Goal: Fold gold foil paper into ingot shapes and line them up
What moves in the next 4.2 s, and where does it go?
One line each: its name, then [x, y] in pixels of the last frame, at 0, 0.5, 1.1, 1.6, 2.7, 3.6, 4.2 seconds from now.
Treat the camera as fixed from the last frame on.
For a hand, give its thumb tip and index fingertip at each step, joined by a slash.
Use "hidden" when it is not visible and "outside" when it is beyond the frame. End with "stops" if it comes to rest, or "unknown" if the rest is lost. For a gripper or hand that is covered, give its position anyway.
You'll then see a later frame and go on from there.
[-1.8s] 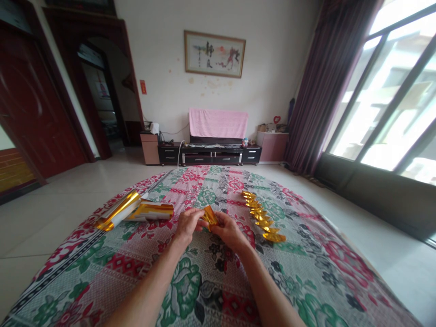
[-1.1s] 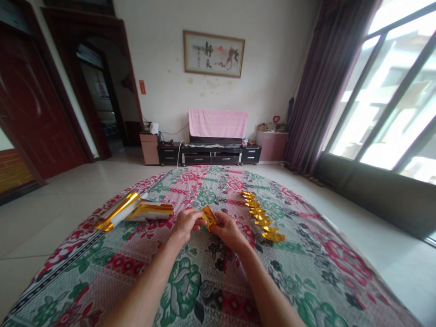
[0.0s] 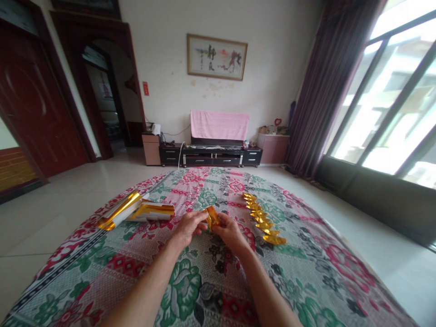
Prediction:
left hand: [209, 213]/[209, 216] [212, 221]/[210, 223] [212, 221]/[211, 223] [213, 221]/[211, 223] [212, 225]/[215, 216] [210, 217]/[208, 220] [204, 212]/[205, 217]

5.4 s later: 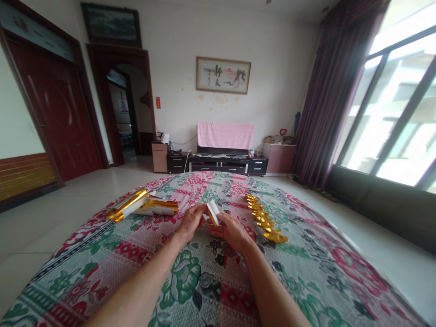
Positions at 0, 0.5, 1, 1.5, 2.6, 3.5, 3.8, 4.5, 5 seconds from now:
left hand: [206, 204]/[210, 212] [207, 207]/[208, 215] [210, 207]/[215, 208] [212, 211]/[211, 210] [211, 213]/[211, 212] [211, 213]/[211, 213] stops

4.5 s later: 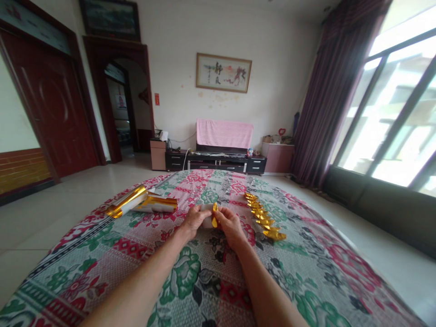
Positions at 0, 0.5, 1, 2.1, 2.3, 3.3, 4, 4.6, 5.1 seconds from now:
small gold foil sheet with white back: [213, 216] [213, 216] [211, 225] [214, 222] [214, 221] [213, 223] [213, 223] [211, 221] [214, 224]
left hand: [213, 212]/[213, 210] [215, 210]/[215, 210] [215, 218]/[214, 220] [208, 219]/[212, 218] [209, 219]/[212, 220] [210, 227]/[213, 224] [209, 228]/[212, 223] [203, 218]/[209, 216] [208, 221]/[214, 224]
right hand: [215, 211]/[214, 212] [216, 212]/[215, 212] [216, 212]/[214, 216] [222, 218]/[221, 220] [222, 218]/[222, 217] [219, 222]/[220, 221] [222, 222]/[221, 220] stops

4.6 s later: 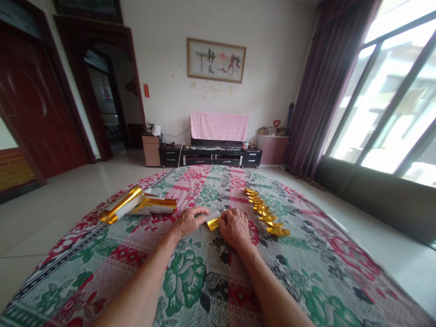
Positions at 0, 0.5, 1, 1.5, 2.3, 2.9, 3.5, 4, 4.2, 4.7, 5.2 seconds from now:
small gold foil sheet with white back: [213, 221] [216, 224] [216, 224] [215, 222] [215, 222] [213, 220] [215, 216] [218, 214] [216, 210] [219, 211] [219, 214]
left hand: [205, 218]/[210, 215] [210, 221]/[216, 223] [213, 226]/[216, 229] [213, 226]/[217, 227] [210, 225]/[214, 227] [200, 223]/[213, 217] [210, 223]/[218, 213] [210, 216]/[216, 216] [209, 211]/[214, 212] [213, 218]/[218, 217] [214, 226]/[220, 226]
right hand: [224, 219]/[223, 218] [224, 218]/[222, 218] [225, 225]/[218, 225] [223, 229]/[216, 227] [221, 226]/[217, 228] [224, 224]/[217, 223] [227, 218]/[220, 217] [226, 217]/[220, 215] [226, 209]/[221, 211] [222, 216]/[219, 208] [223, 217]/[218, 211]

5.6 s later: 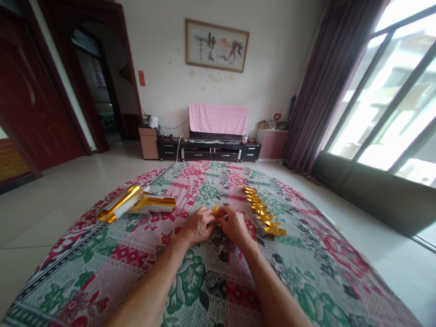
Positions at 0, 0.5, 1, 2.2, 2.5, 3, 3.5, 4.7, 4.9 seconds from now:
right hand: [223, 217]/[218, 213] [223, 221]/[218, 223] stops

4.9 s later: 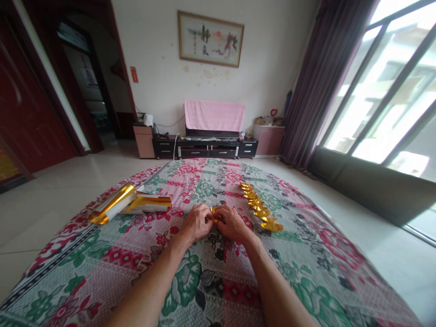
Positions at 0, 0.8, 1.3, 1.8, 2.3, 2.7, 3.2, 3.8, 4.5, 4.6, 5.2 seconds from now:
left hand: [212, 219]/[212, 220] [211, 217]/[212, 220] [212, 218]/[213, 221] [210, 219]/[213, 222] [210, 218]/[211, 220] [207, 216]/[208, 217] [198, 213]/[207, 209] [203, 209]/[210, 206] [208, 215]/[210, 219] [207, 217]/[210, 219] [211, 220]/[215, 224]
right hand: [218, 222]/[212, 219] [219, 222]/[213, 220] [218, 221]/[213, 221] [218, 221]/[213, 220] [218, 221]/[213, 220] [218, 221]/[214, 220] [219, 222]/[214, 219] [221, 223]/[210, 223] [225, 219]/[216, 216] [228, 218]/[218, 213] [225, 223]/[217, 223]

